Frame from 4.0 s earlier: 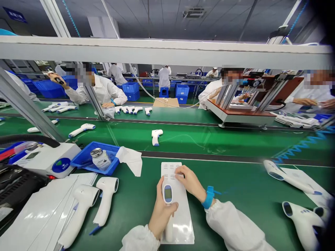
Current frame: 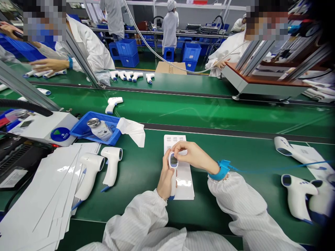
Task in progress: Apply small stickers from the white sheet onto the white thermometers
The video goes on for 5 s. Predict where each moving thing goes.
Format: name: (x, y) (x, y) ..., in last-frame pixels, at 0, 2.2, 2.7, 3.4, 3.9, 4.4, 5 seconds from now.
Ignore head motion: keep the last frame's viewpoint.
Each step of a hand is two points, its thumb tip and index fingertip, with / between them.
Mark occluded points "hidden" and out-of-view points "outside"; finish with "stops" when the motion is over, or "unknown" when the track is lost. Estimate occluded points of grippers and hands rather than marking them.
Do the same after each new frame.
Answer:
white thermometer with blue trim: (173, 173) (173, 173) (173, 170) (177, 134) (173, 104) stops
white thermometer with blue trim: hidden hidden (244, 108) (244, 108) (244, 108) (219, 127) (173, 163)
left hand: (174, 165)/(169, 150) (174, 165)/(170, 150) (180, 175)/(169, 150) (175, 155)/(169, 142) (178, 162)/(178, 160) (173, 157)/(172, 153) (177, 156)/(165, 146)
right hand: (177, 156)/(176, 158) (174, 153)/(172, 154) (176, 167)/(170, 153) (172, 142)/(172, 133) (219, 116)/(223, 114) unknown

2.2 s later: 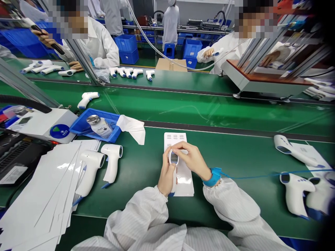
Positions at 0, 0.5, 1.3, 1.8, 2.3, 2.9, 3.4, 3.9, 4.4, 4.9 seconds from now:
white thermometer with blue trim: (173, 169) (174, 167) (177, 131) (174, 101) stops
white thermometer with blue trim: hidden (245, 105) (245, 105) (245, 105) (220, 125) (174, 160) (174, 153) (171, 149) (174, 149) (160, 154)
small clear sticker: hidden hidden hidden hidden hidden hidden hidden (182, 158) (176, 150) (179, 156)
left hand: (174, 162)/(170, 147) (180, 172)/(170, 147) (176, 152)/(169, 140) (178, 160)/(178, 157) (173, 155)/(172, 151) (177, 154)/(165, 144) (178, 151)/(168, 140) (180, 152)/(170, 140) (182, 153)/(171, 140) (174, 154)/(165, 141)
right hand: (174, 150)/(172, 151) (176, 164)/(170, 150) (172, 139)/(173, 131) (219, 114)/(224, 112) unknown

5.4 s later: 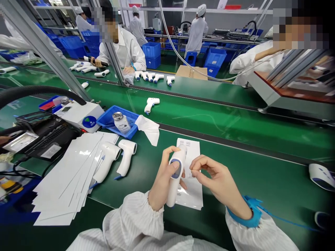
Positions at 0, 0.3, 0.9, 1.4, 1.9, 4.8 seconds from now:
white thermometer with blue trim: (175, 174) (174, 177) (172, 177) (173, 176) (174, 177) (124, 169)
small clear sticker: (190, 172) (190, 174) (189, 173) (191, 173) (192, 173) (216, 167)
left hand: (178, 160)/(178, 153) (174, 158)/(177, 154) (173, 158)/(177, 154) (174, 158)/(178, 154) (174, 158)/(178, 155) (144, 153)/(149, 139)
right hand: (193, 170)/(195, 174) (193, 172)/(195, 176) (192, 171)/(194, 175) (194, 172)/(196, 176) (195, 173)/(198, 177) (220, 164)/(219, 167)

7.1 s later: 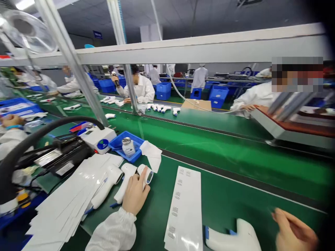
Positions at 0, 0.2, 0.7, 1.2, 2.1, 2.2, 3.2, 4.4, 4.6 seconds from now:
white thermometer with blue trim: (236, 238) (236, 238) (244, 239) (183, 221) stops
small clear sticker: hidden (275, 213) (279, 213) (201, 229) (186, 205) stops
left hand: (143, 184)/(146, 168) (159, 182)/(160, 168) outside/(237, 234) (190, 223)/(185, 189) (189, 221)/(185, 191) (190, 221)/(184, 191) (186, 215)/(183, 191) stops

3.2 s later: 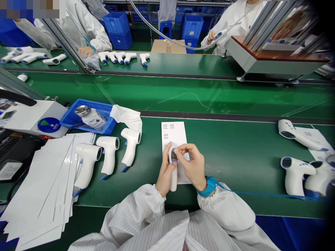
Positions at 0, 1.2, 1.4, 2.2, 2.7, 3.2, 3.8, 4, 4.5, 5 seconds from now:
white thermometer with blue trim: (174, 166) (173, 167) (173, 167) (172, 166) (171, 166) (171, 167) (172, 170) (173, 167) (171, 164) (173, 176)
left hand: (176, 160)/(169, 144) (175, 159)/(170, 144) (175, 159)/(170, 144) (175, 161)/(169, 145) (175, 160)/(170, 144) (175, 159)/(170, 144) (172, 150)/(172, 146) (172, 150)/(172, 144) (172, 151)/(169, 143) (182, 171)/(174, 141)
right hand: (177, 151)/(179, 151) (176, 157)/(178, 160) (176, 153)/(181, 149) (175, 150)/(179, 146) (175, 150)/(177, 146) (175, 151)/(177, 147) (177, 148)/(178, 150) (181, 151)/(181, 150) (177, 161)/(182, 152) (173, 155)/(175, 147)

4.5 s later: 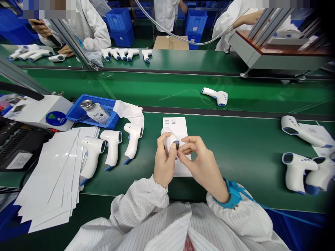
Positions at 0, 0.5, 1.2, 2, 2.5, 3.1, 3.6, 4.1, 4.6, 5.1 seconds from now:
white thermometer with blue trim: (172, 149) (174, 153) (157, 115) (132, 65) stops
white thermometer with blue trim: (216, 96) (216, 96) (216, 96) (178, 127) (155, 145) (158, 138) (173, 152) stops
left hand: (173, 143)/(171, 135) (182, 161)/(176, 134) (165, 134)/(149, 122) (159, 130)/(161, 123) (163, 139)/(150, 129) (165, 131)/(156, 121) (181, 147)/(169, 134) (183, 153)/(174, 135) (181, 155)/(173, 135) (177, 149)/(173, 136)
right hand: (178, 152)/(183, 144) (174, 146)/(176, 139) (163, 131)/(163, 131) unknown

